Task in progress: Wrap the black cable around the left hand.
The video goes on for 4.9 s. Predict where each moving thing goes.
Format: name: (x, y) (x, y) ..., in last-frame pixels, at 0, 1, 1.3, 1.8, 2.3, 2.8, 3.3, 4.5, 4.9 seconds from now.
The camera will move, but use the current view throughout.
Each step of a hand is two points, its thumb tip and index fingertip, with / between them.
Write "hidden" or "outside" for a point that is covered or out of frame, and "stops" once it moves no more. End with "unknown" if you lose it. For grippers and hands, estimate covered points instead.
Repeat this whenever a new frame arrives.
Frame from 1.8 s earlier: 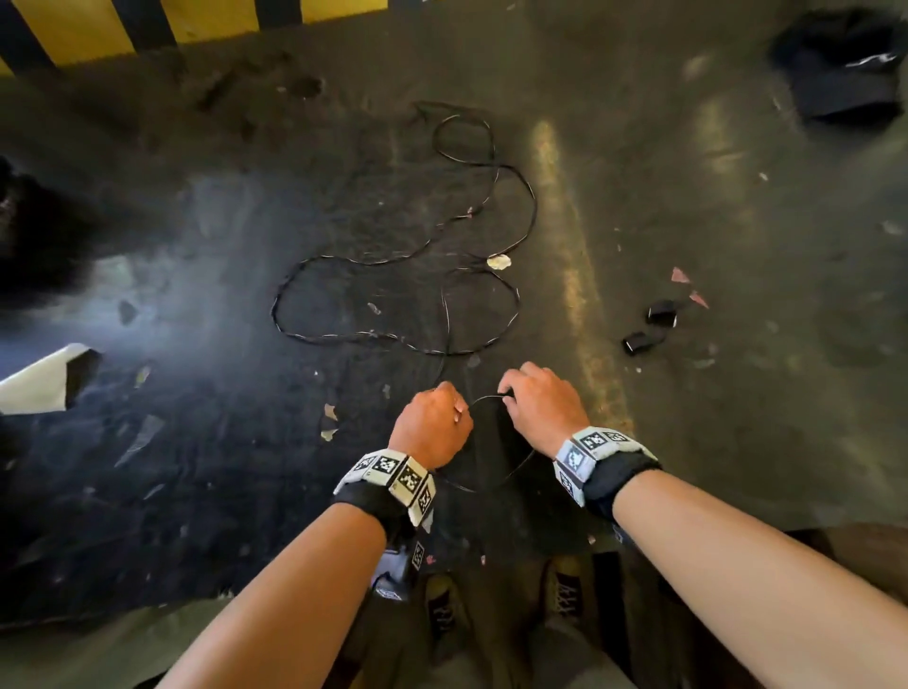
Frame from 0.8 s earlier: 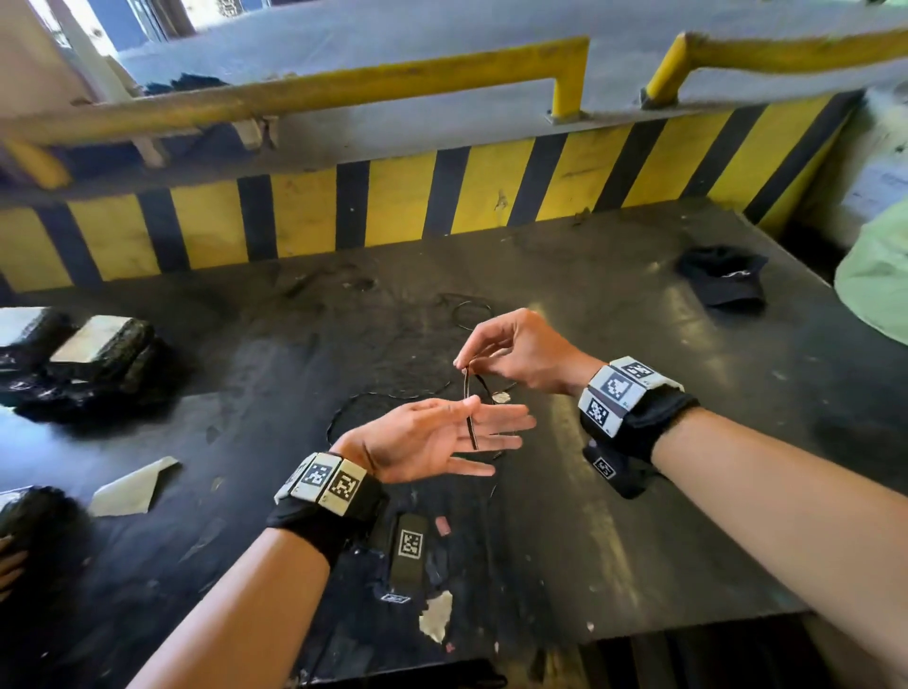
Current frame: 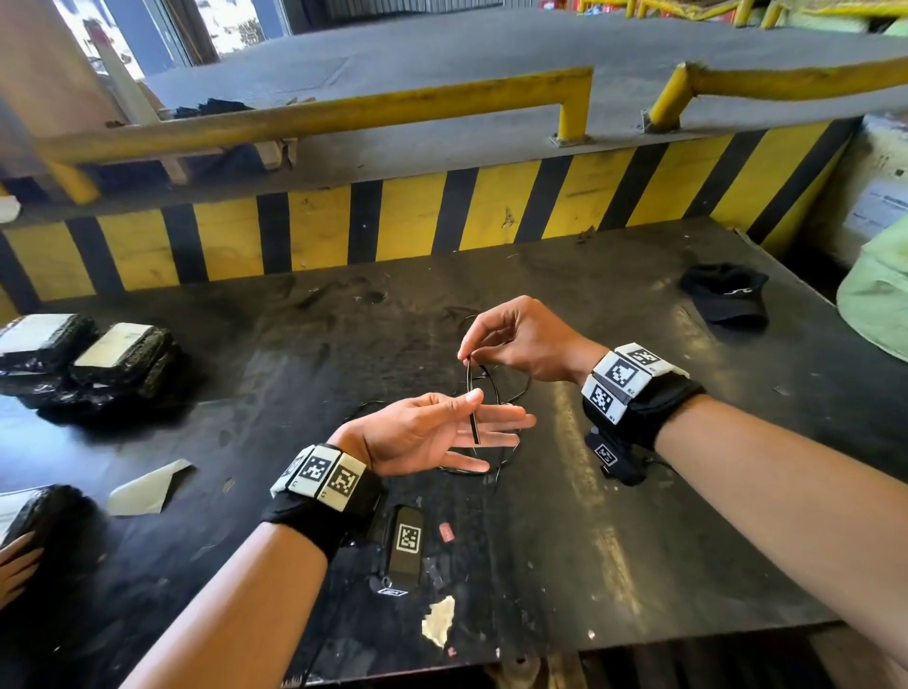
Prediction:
black cable: (470, 401) (458, 397) (456, 437) (464, 443) (454, 431) (422, 423) (438, 449) (404, 438) (423, 459)
left hand: (486, 386)/(523, 408) (434, 379)/(460, 365) (442, 407)/(462, 402) (471, 437)/(505, 431) (451, 376)/(494, 366) (418, 360)/(439, 349) (444, 411)/(471, 407) (394, 387)/(418, 374) (419, 415)/(445, 427)
right hand: (470, 359)/(466, 354) (457, 481)/(468, 502) (465, 452)/(464, 456) (463, 380)/(461, 379) (468, 452)/(473, 465) (447, 475)/(451, 476) (436, 389)/(441, 381) (434, 499)/(431, 501) (436, 446)/(437, 449)

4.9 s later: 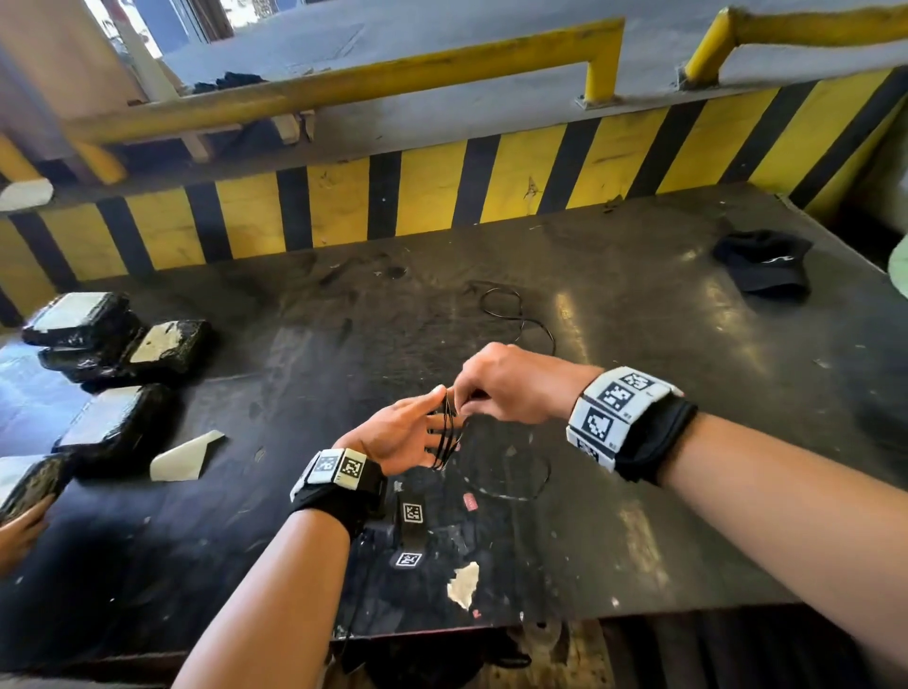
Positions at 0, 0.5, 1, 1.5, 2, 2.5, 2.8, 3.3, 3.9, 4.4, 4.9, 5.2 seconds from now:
black cable: (448, 429) (462, 457) (438, 412) (418, 404) (442, 445) (451, 433) (443, 388) (429, 408) (458, 451) (445, 440) (429, 385) (431, 403)
left hand: (444, 386)/(469, 398) (470, 420)/(499, 423) (424, 356)/(460, 345) (402, 360)/(427, 348) (443, 402)/(467, 404) (450, 384)/(487, 386) (433, 342)/(468, 335) (412, 366)/(438, 361) (460, 405)/(489, 412) (447, 386)/(483, 398) (417, 340)/(452, 333) (407, 359)/(439, 351)
right hand: (461, 416)/(462, 419) (485, 351)/(457, 367) (456, 430)/(446, 430) (444, 462)/(458, 478) (443, 364)/(445, 365) (460, 379)/(459, 378) (447, 440)/(461, 457) (449, 445)/(449, 442) (449, 366)/(449, 365) (459, 382)/(459, 380) (458, 458)/(453, 460) (458, 463)/(459, 463)

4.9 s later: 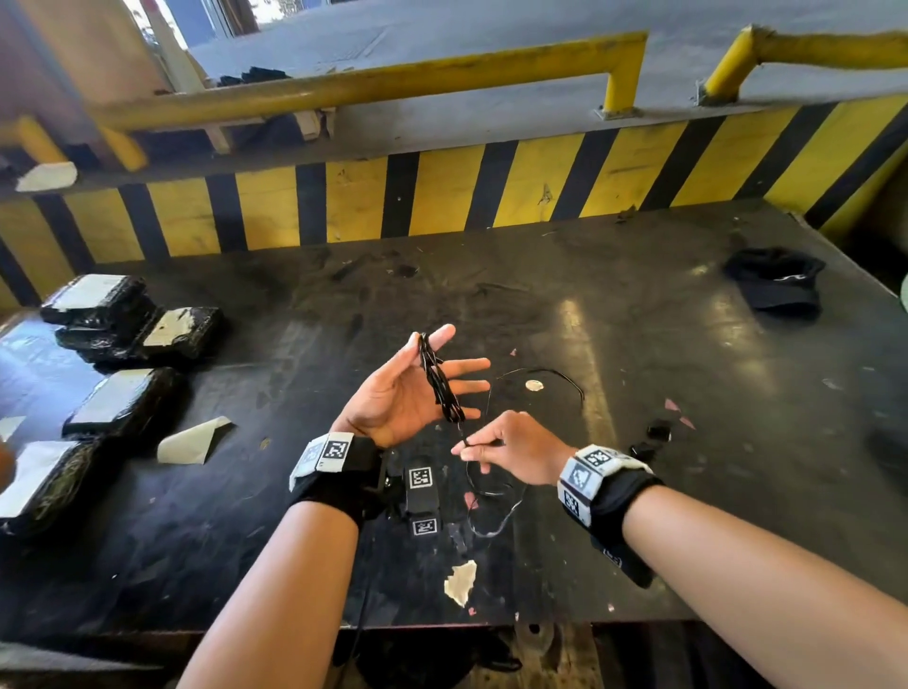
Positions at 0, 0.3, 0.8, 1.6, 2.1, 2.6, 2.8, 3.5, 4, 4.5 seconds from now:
black cable: (440, 381) (439, 399) (455, 437) (470, 418) (459, 372) (445, 413) (455, 435) (466, 426) (447, 418) (446, 371)
left hand: (431, 335)/(465, 331) (419, 355)/(450, 349) (452, 402)/(477, 415) (467, 367)/(503, 378) (442, 326)/(476, 321) (430, 373)/(460, 377) (453, 395)/(478, 408) (470, 381)/(494, 403) (457, 366)/(476, 394) (434, 320)/(462, 341)
right hand: (464, 454)/(458, 457) (463, 459)/(464, 459) (475, 405)/(470, 404) (484, 378)/(478, 379) (462, 445)/(455, 449) (459, 428)/(458, 425) (467, 389)/(468, 383) (466, 367)/(472, 361) (471, 374)/(469, 372) (463, 449)/(455, 454)

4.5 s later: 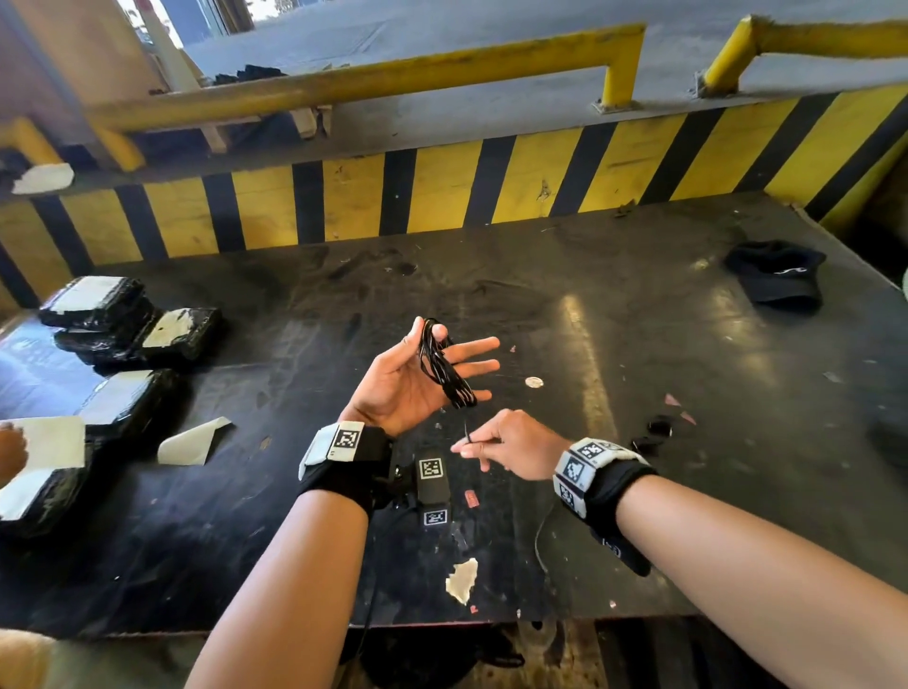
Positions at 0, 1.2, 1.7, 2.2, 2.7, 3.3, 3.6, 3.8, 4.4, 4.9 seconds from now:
black cable: (444, 369) (459, 444) (448, 392) (442, 410) (444, 457) (443, 438) (443, 430) (437, 428) (438, 443) (474, 434)
left hand: (431, 319)/(459, 339) (461, 396)/(486, 419) (440, 345)/(466, 366) (428, 367)/(451, 378) (460, 418)/(471, 441) (451, 399)/(464, 415) (448, 391)/(456, 413) (441, 387)/(441, 409) (435, 399)/(424, 419) (457, 374)/(455, 413)
right hand: (462, 447)/(455, 453) (467, 358)/(468, 358) (470, 421)/(481, 442) (469, 455)/(467, 458) (468, 401)/(464, 403) (479, 377)/(476, 378) (468, 397)/(463, 398) (461, 397)/(454, 403) (453, 419)/(447, 428) (488, 414)/(489, 421)

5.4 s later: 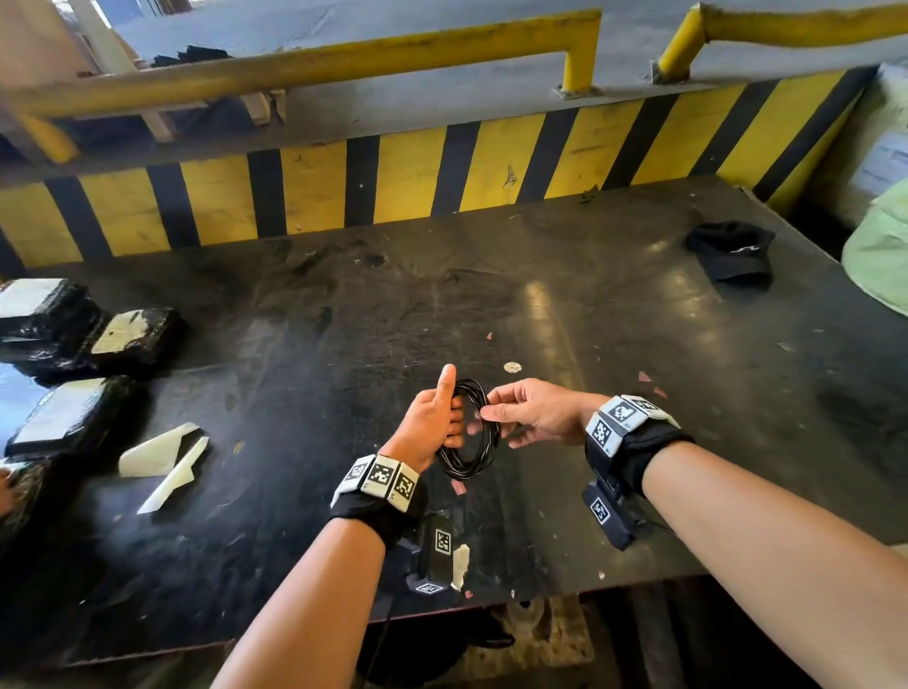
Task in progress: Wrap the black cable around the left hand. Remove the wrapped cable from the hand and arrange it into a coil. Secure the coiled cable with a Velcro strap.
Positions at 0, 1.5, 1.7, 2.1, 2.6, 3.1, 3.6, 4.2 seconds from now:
black cable: (467, 429) (513, 443) (542, 433) (578, 409) (593, 411) (591, 409) (582, 417) (581, 430)
left hand: (451, 364)/(454, 407) (509, 398)/(509, 428) (541, 390)/(537, 416) (576, 374)/(570, 393) (597, 382)/(598, 400) (596, 380)/(594, 397) (585, 390)/(581, 407) (584, 402)/(579, 419)
right hand: (480, 413)/(481, 417) (527, 428)/(529, 422) (556, 418)/(556, 403) (596, 397)/(595, 380) (614, 405)/(615, 385) (623, 372)/(619, 387) (654, 420)/(643, 413) (639, 433)/(640, 429)

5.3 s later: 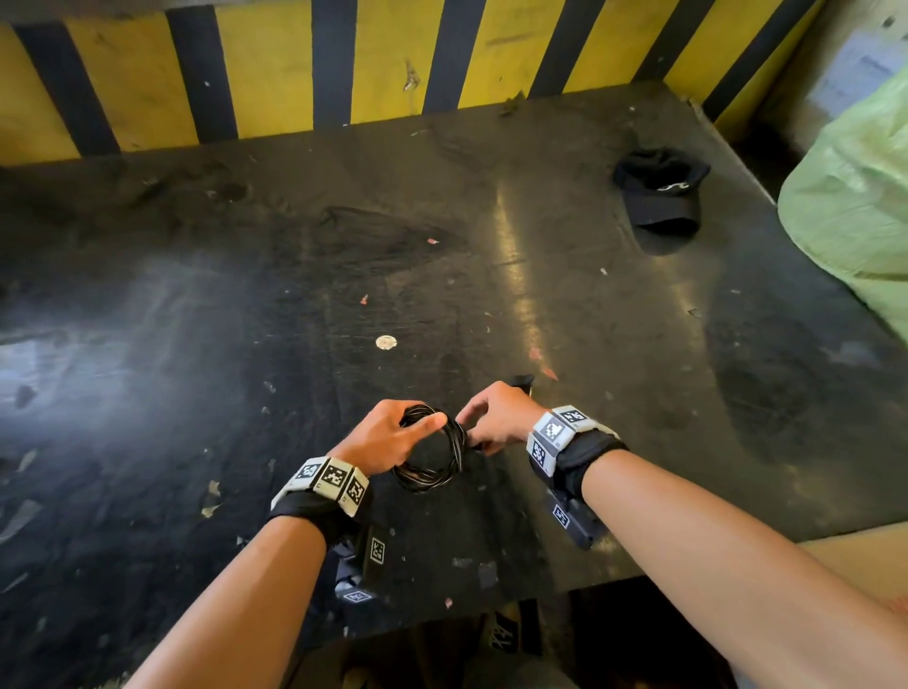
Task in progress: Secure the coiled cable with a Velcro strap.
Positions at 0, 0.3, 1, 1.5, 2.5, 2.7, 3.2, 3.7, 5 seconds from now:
black cable: (428, 448) (414, 451) (409, 454) (408, 455) (408, 455) (410, 459) (409, 456) (407, 464) (416, 467)
black Velcro strap: (474, 443) (468, 445) (457, 444) (448, 444) (444, 450) (445, 454) (454, 451) (448, 452) (441, 463)
left hand: (442, 415)/(439, 433) (429, 417)/(426, 436) (426, 423)/(416, 441) (422, 424)/(416, 443) (422, 422)/(421, 439) (424, 424)/(421, 440) (421, 422)/(419, 437) (420, 429)/(420, 444) (431, 433)/(428, 449)
right hand: (462, 445)/(461, 435) (458, 444)/(462, 442) (453, 438)/(440, 447) (447, 432)/(430, 431) (422, 446)/(423, 429) (427, 454)/(423, 433) (468, 443)/(428, 425) (480, 469)/(432, 434) (433, 450)/(432, 461)

